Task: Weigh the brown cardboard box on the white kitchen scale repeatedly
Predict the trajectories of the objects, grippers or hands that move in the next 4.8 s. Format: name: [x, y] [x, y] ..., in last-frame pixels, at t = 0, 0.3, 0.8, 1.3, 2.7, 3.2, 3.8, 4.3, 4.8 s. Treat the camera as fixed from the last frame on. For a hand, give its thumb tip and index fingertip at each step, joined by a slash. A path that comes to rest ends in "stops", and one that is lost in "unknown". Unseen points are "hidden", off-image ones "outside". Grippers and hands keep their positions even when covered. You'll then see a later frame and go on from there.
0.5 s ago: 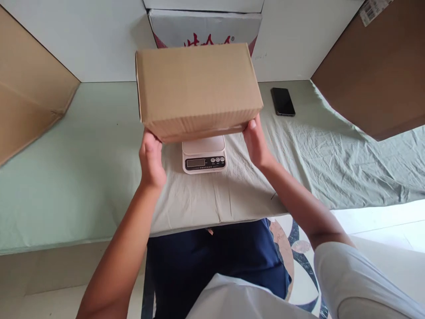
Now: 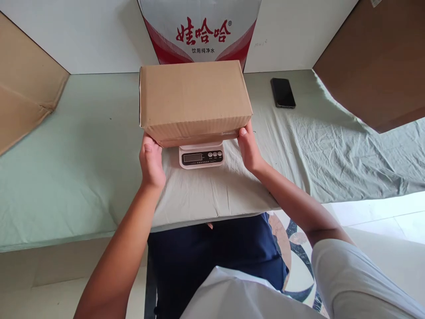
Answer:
small brown cardboard box: [195, 103] [195, 106] [195, 106] [195, 106] [192, 81] [192, 82] [189, 75] [198, 107] [198, 107]
left hand: [146, 145]/[160, 122] [146, 142]/[160, 120] [147, 142]/[155, 116] [143, 141]/[152, 115] [134, 87]/[149, 89] [148, 91]/[173, 95] [135, 109]/[151, 93] [152, 146]/[164, 128] [154, 140]/[163, 123]
right hand: [243, 129]/[235, 103] [240, 127]/[231, 106] [243, 126]/[236, 103] [251, 123]/[245, 96] [229, 83]/[231, 77] [220, 87]/[216, 79] [226, 103]/[230, 72] [232, 138]/[237, 106] [235, 131]/[235, 103]

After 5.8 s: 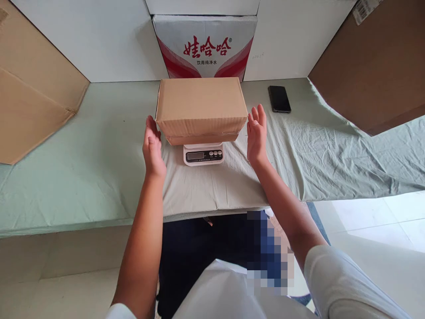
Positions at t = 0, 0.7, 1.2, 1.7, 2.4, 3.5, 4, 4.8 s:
small brown cardboard box: [202, 111] [202, 111] [200, 87] [197, 87] [197, 89] [194, 74] [200, 101] [200, 111]
left hand: [149, 140]/[150, 117] [159, 140]/[166, 121] [153, 113]/[167, 100] [159, 93]/[173, 95] [105, 91]/[120, 89] [156, 90]/[169, 89] [161, 134]/[171, 122] [161, 138]/[169, 125]
right hand: [253, 122]/[257, 102] [241, 125]/[237, 107] [236, 105]/[232, 87] [222, 92]/[219, 84] [243, 90]/[249, 85] [218, 88]/[222, 71] [228, 128]/[237, 100] [227, 130]/[231, 113]

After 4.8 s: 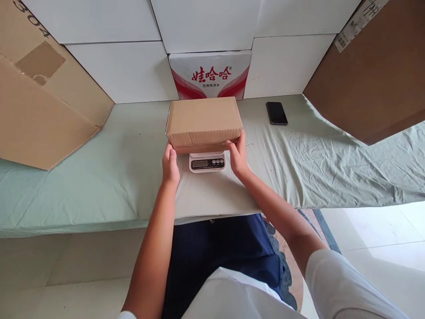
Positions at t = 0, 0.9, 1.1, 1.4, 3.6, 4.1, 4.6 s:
small brown cardboard box: [204, 125] [205, 126] [204, 126] [204, 125] [203, 105] stops
left hand: [171, 148]/[178, 137] [167, 149]/[164, 132] [162, 149]/[158, 132] [169, 149]/[167, 132] [184, 115]/[185, 117] [170, 111]/[171, 109] [180, 114]/[184, 116]
right hand: [226, 141]/[230, 126] [232, 138]/[238, 123] [235, 137]/[242, 121] [235, 136]/[240, 122] [222, 106]/[223, 99] [235, 99]/[236, 99] [221, 109]/[222, 103]

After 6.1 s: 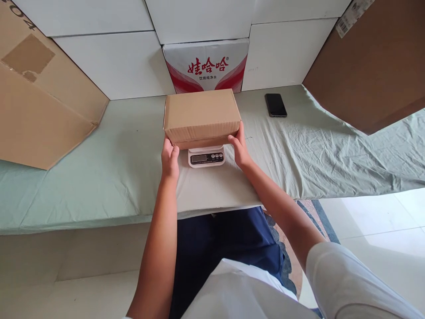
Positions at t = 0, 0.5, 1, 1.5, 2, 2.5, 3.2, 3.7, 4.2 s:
left hand: [177, 146]/[177, 128] [178, 146]/[178, 128] [158, 145]/[154, 127] [167, 145]/[166, 129] [167, 144]/[168, 129] stops
right hand: [230, 135]/[231, 113] [229, 136]/[231, 114] [258, 120]/[262, 106] [247, 123]/[250, 111] [239, 126]/[240, 116] [243, 126]/[243, 117] [245, 125]/[242, 116] [245, 124]/[242, 116] [243, 123]/[238, 115]

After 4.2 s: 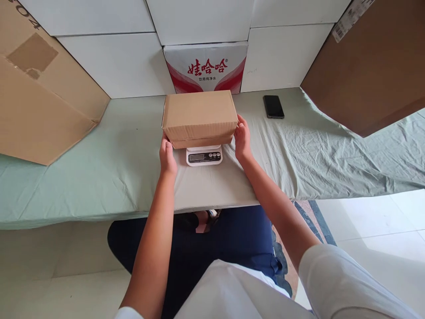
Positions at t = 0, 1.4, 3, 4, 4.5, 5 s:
small brown cardboard box: [200, 119] [200, 103] [202, 101] [200, 116] stops
left hand: [166, 142]/[168, 127] [157, 118]/[172, 108] [167, 106]/[179, 103] [165, 145]/[173, 129] [163, 144]/[173, 130] [148, 143]/[154, 126]
right hand: [240, 123]/[236, 115] [230, 114]/[231, 96] [226, 101]/[221, 95] [230, 130]/[229, 113] [230, 130]/[228, 115] [242, 126]/[243, 111]

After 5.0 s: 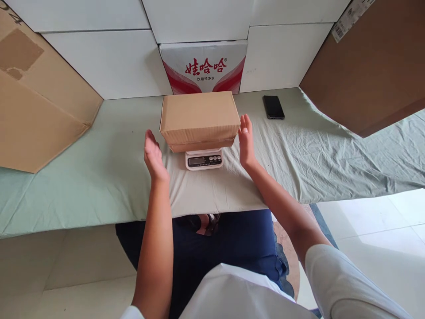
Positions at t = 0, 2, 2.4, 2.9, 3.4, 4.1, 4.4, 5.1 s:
small brown cardboard box: [200, 121] [199, 102] [199, 102] [199, 102] [201, 101] [196, 96] [200, 108] [202, 121]
left hand: [145, 147]/[152, 128] [169, 110]/[177, 106] [140, 111]/[150, 105] [163, 108]/[175, 105] [165, 110]/[177, 106] [161, 110]/[171, 102] [159, 143]/[165, 119] [163, 154]/[170, 132]
right hand: [245, 128]/[244, 113] [221, 105]/[222, 96] [238, 100]/[244, 95] [233, 104]/[236, 96] [227, 104]/[224, 97] [221, 103]/[221, 92] [226, 133]/[232, 107] [230, 140]/[234, 118]

